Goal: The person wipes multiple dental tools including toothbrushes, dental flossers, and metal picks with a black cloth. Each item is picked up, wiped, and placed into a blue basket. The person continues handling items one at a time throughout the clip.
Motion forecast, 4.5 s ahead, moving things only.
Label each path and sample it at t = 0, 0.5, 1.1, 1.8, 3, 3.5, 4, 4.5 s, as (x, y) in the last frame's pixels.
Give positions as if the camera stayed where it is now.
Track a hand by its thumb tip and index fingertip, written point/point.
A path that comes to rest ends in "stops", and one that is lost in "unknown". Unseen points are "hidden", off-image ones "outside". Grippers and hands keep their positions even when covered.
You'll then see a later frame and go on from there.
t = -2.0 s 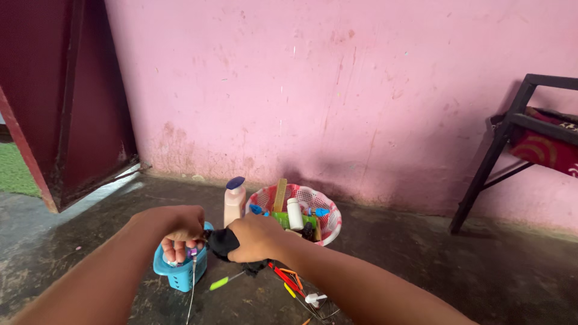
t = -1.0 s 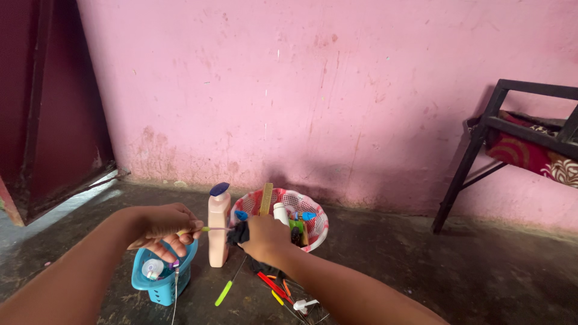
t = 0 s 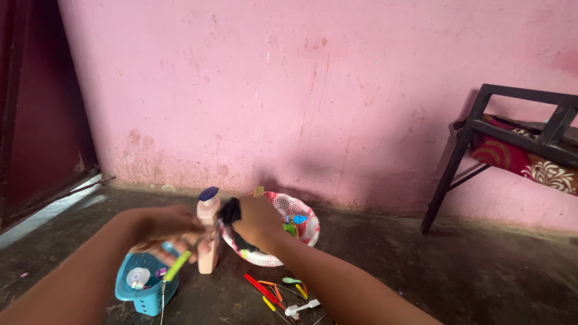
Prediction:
black cloth: (232, 214) (242, 238) (254, 231) (301, 272) outside stops
metal tongue cleaner with lime-green handles: (197, 246) (192, 255) (183, 253) (141, 244) (133, 281) (150, 283) (158, 300) (160, 316)
left hand: (206, 228)/(207, 241) (228, 228)/(223, 241) (205, 233)/(208, 238) (154, 227)/(157, 229) (144, 256)/(148, 254) (164, 261)/(170, 259) (166, 273)/(166, 274) (200, 261)/(192, 247)
right hand: (235, 225)/(238, 214) (240, 254)/(244, 234) (259, 240)/(248, 214) (303, 287)/(293, 270) (249, 296)/(239, 276) (248, 291)/(235, 271) (248, 288)/(239, 269) (258, 288)/(252, 273)

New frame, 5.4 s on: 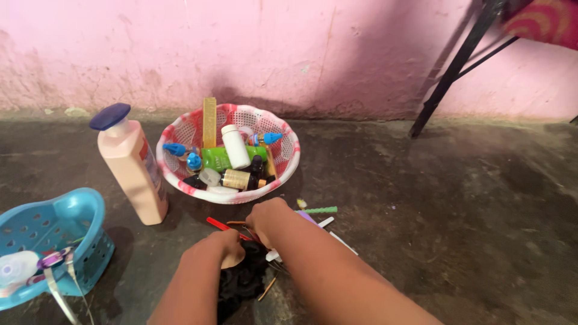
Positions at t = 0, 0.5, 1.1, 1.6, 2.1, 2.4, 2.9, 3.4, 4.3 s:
black cloth: (242, 280) (242, 280) (242, 280) (242, 280) (242, 280) (242, 280) (242, 280) (242, 280) (225, 280)
white toothbrush: (322, 224) (322, 224) (322, 224) (279, 252) (284, 243) (289, 246) outside outside outside
left hand: (236, 254)/(234, 243) (227, 255)/(224, 240) (228, 256)/(224, 248) (228, 257)/(224, 248) (232, 250)/(227, 240) (228, 236)/(215, 233) (91, 273)/(104, 262) (79, 288)/(79, 270) (120, 259)/(138, 233)
right hand: (275, 245)/(257, 231) (276, 241)/(260, 234) (288, 251)/(274, 247) (294, 253)/(282, 250) (294, 240)/(282, 241) (277, 233)/(271, 235) (117, 285)/(118, 274) (102, 297)/(124, 283) (218, 269)/(193, 272)

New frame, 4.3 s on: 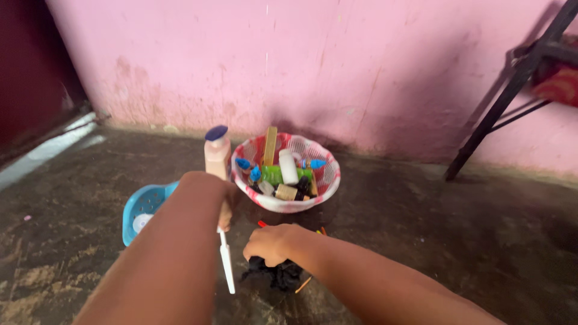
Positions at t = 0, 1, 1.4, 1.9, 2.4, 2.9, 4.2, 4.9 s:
black cloth: (274, 272) (169, 236) (150, 277) (226, 243) (242, 211) (240, 253) (271, 177) (303, 203)
white toothbrush: (225, 255) (219, 235) (158, 205) (171, 165) (189, 188) (211, 187) (207, 192) (184, 203)
left hand: (215, 230)/(224, 217) (188, 159)/(170, 177) (135, 141)/(129, 164) (122, 135)/(108, 152) (166, 139)/(147, 151) (201, 126)/(188, 139) (225, 207)/(223, 210) (218, 230)/(212, 232)
right hand: (269, 262)/(250, 261) (175, 216)/(175, 214) (161, 253)/(161, 269) (227, 235)/(238, 229) (233, 218)/(235, 189) (214, 252)/(226, 240) (260, 166)/(267, 156) (286, 187)/(298, 173)

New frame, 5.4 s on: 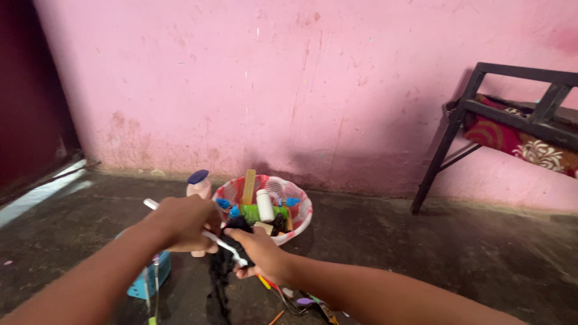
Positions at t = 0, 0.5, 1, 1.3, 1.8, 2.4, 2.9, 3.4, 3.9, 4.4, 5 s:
black cloth: (227, 257) (212, 275) (201, 264) (218, 232) (232, 254) (234, 310) stops
white toothbrush: (201, 231) (194, 221) (102, 219) (127, 253) (182, 244) (127, 219) (129, 203) (112, 240) (125, 242) (125, 248) (126, 254)
left hand: (209, 251)/(211, 236) (181, 231)/(191, 223) (124, 230)/(106, 241) (151, 243)/(136, 263) (203, 251)/(187, 260) (148, 200)/(152, 198) (129, 189)/(133, 185) (105, 198)/(78, 155) (99, 206)/(103, 193) (137, 243)/(114, 225) (215, 263)/(208, 254)
right hand: (230, 229)/(229, 239) (216, 231)/(209, 254) (202, 243)/(190, 267) (204, 225)/(212, 229) (232, 220)/(243, 233) (211, 282)/(218, 273) (217, 224)/(222, 222) (242, 255)/(246, 250) (236, 258)/(239, 253) (233, 263)/(237, 257) (265, 256)/(261, 258)

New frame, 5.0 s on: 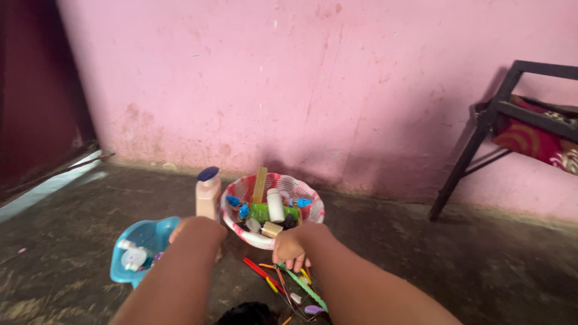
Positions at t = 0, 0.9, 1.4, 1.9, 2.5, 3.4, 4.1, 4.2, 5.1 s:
red toothbrush: (266, 275) (266, 275) (266, 275) (266, 275) (284, 272) (253, 277) (143, 257) (152, 265) (174, 301)
left hand: (230, 264)/(223, 254) (261, 290)/(267, 276) (252, 284)/(256, 278) (256, 286)/(259, 278) (250, 266)/(264, 251) (243, 245)/(235, 243) (206, 260)/(198, 264) (210, 276)/(202, 279) (228, 314)/(228, 324)
right hand: (281, 260)/(277, 260) (292, 303)/(290, 294) (297, 306)/(294, 306) (299, 300)/(297, 302) (286, 291)/(283, 291) (263, 238)/(268, 240) (248, 277)/(256, 272) (245, 279)/(251, 274) (260, 270)/(262, 266)

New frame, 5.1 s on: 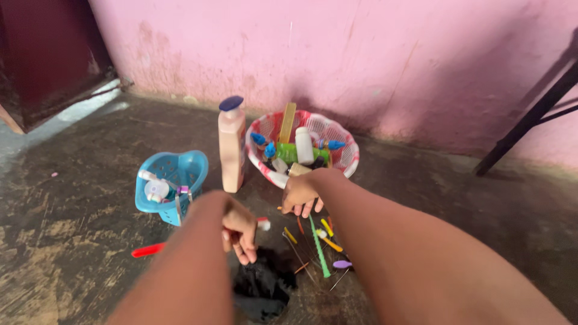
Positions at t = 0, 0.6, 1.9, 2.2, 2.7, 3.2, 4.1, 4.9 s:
black cloth: (264, 284) (339, 106) (230, 152) (221, 173) (204, 75) (216, 129) (205, 89) (230, 79)
red toothbrush: (194, 239) (267, 63) (177, 177) (181, 160) (186, 133) (107, 87) (56, 131) (150, 130)
left hand: (251, 255)/(250, 264) outside (219, 111)/(209, 134) (186, 155)/(167, 170) (188, 138)/(178, 155) (167, 134)/(189, 138) (93, 146)/(109, 131) (230, 120)/(221, 116)
right hand: (284, 214)/(286, 210) (308, 196)/(314, 200) (211, 101)/(208, 117) (187, 138)/(199, 147) (211, 22)/(237, 41) (185, 112)/(191, 143) (196, 56)/(194, 83) (235, 64)/(247, 72)

